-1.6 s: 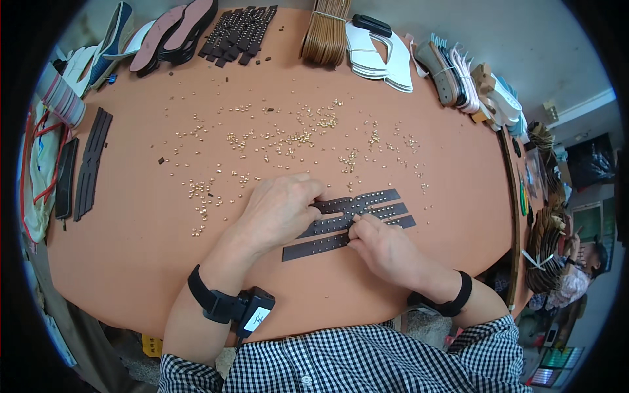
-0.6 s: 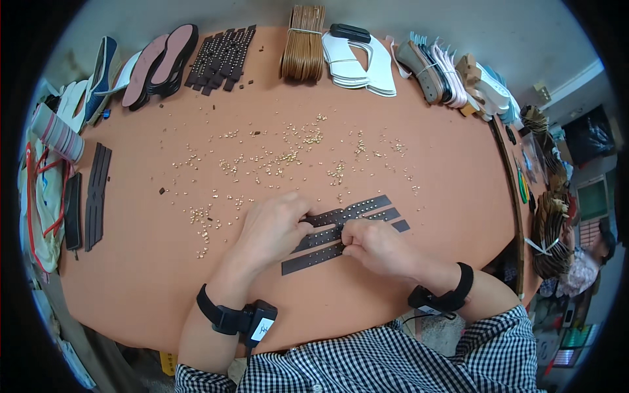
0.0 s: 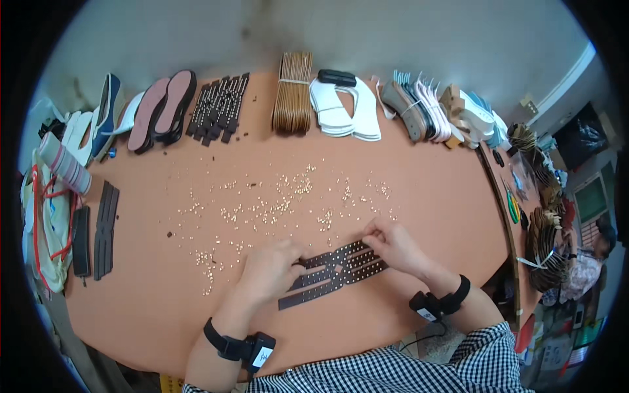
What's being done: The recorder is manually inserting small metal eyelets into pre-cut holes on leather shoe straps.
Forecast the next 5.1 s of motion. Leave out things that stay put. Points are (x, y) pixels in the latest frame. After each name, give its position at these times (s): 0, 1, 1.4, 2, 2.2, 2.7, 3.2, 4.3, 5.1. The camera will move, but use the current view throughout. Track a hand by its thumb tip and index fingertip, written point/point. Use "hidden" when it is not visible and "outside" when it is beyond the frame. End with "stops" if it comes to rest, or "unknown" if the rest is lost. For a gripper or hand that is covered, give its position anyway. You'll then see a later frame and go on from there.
small gold metal eyelet: hidden hidden hidden hidden (352, 183) (354, 193) (341, 264) hidden hidden
right hand: (367, 242)/(366, 239) (367, 198)/(365, 195) (362, 192)/(359, 191) (356, 189)/(359, 188) (360, 190)/(361, 188) (356, 196)/(361, 197) (344, 281)/(346, 275) (339, 281)/(340, 273) (354, 199)/(358, 195)

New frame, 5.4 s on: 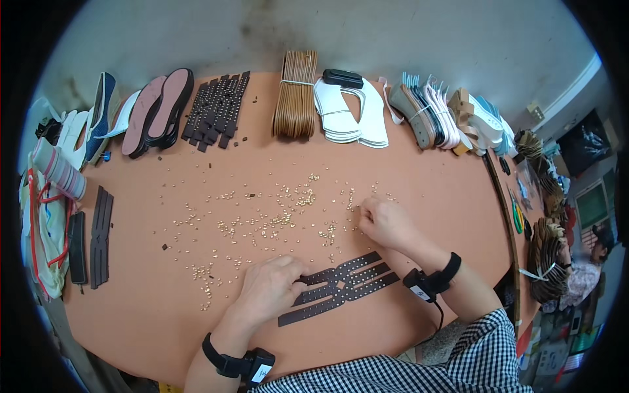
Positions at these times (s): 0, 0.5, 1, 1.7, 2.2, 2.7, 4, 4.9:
small gold metal eyelet: hidden hidden hidden (348, 200) (352, 226) (339, 277) hidden hidden
right hand: (365, 216)/(367, 214) (367, 208)/(360, 202) (362, 209)/(359, 205) (359, 208)/(358, 202) (357, 232)/(359, 226) (341, 291)/(343, 286) (338, 284)/(340, 277) (365, 208)/(363, 201)

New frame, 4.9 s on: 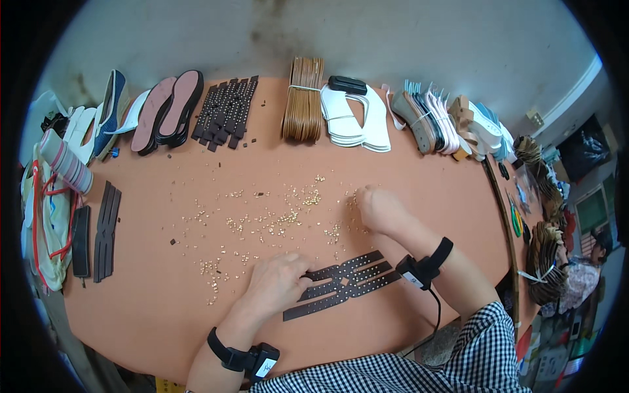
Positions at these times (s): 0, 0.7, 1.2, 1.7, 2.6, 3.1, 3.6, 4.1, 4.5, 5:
small gold metal eyelet: hidden (355, 257) (343, 269) (341, 266) hidden hidden hidden hidden hidden hidden
small gold metal eyelet: hidden hidden hidden hidden hidden hidden hidden (356, 195) (343, 266) (342, 265)
right hand: (367, 210)/(365, 204) (359, 260)/(362, 258) (347, 284)/(349, 278) (347, 283)/(349, 279) (350, 249)/(351, 245) (362, 204)/(361, 201) (363, 204)/(363, 197) (365, 205)/(366, 199) (346, 281)/(348, 274) (343, 281)/(347, 277)

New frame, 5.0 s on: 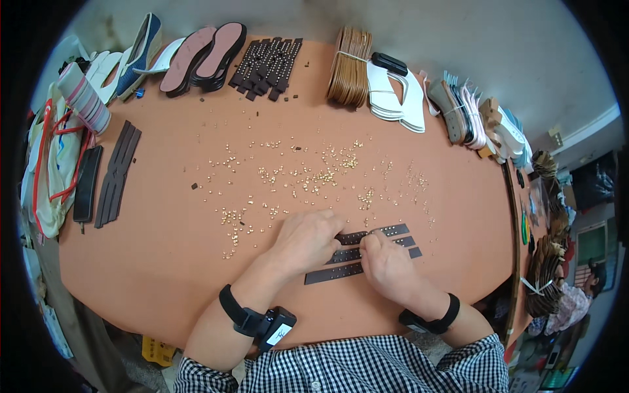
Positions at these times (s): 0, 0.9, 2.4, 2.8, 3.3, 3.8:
dark brown perforated leather shoe strap: (362, 251) (359, 254) (367, 247) (364, 236) hidden hidden
left hand: (335, 241)/(339, 231) (333, 244)/(336, 235) (337, 239)/(337, 230) (337, 229)/(340, 220) (349, 227)/(349, 219) (345, 227)/(345, 220)
right hand: (366, 251)/(370, 247) (356, 248)/(360, 243) (391, 166)/(393, 167) (407, 170)/(406, 174) (415, 206)/(411, 213) (402, 233)/(399, 236)

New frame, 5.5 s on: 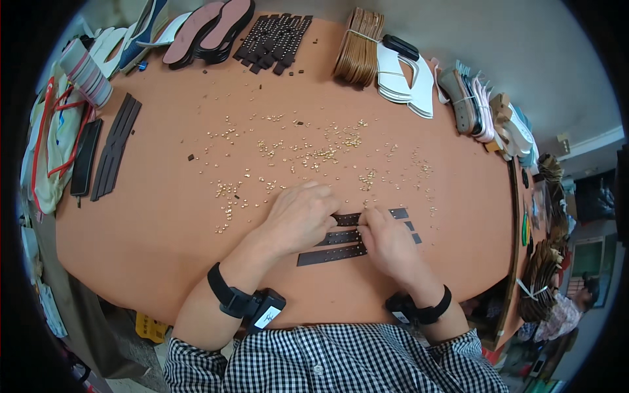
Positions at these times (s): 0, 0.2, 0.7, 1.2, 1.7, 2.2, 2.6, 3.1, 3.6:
small gold metal eyelet: hidden hidden hidden hidden hidden (387, 160) (366, 211) (362, 211) hidden
right hand: (363, 229)/(367, 223) (364, 227)/(367, 220) (357, 226)/(359, 221) (392, 160)/(391, 156) (393, 164)/(390, 156) (390, 175)/(392, 171) (368, 224)/(369, 218) (365, 222)/(366, 216) (364, 220)/(367, 216)

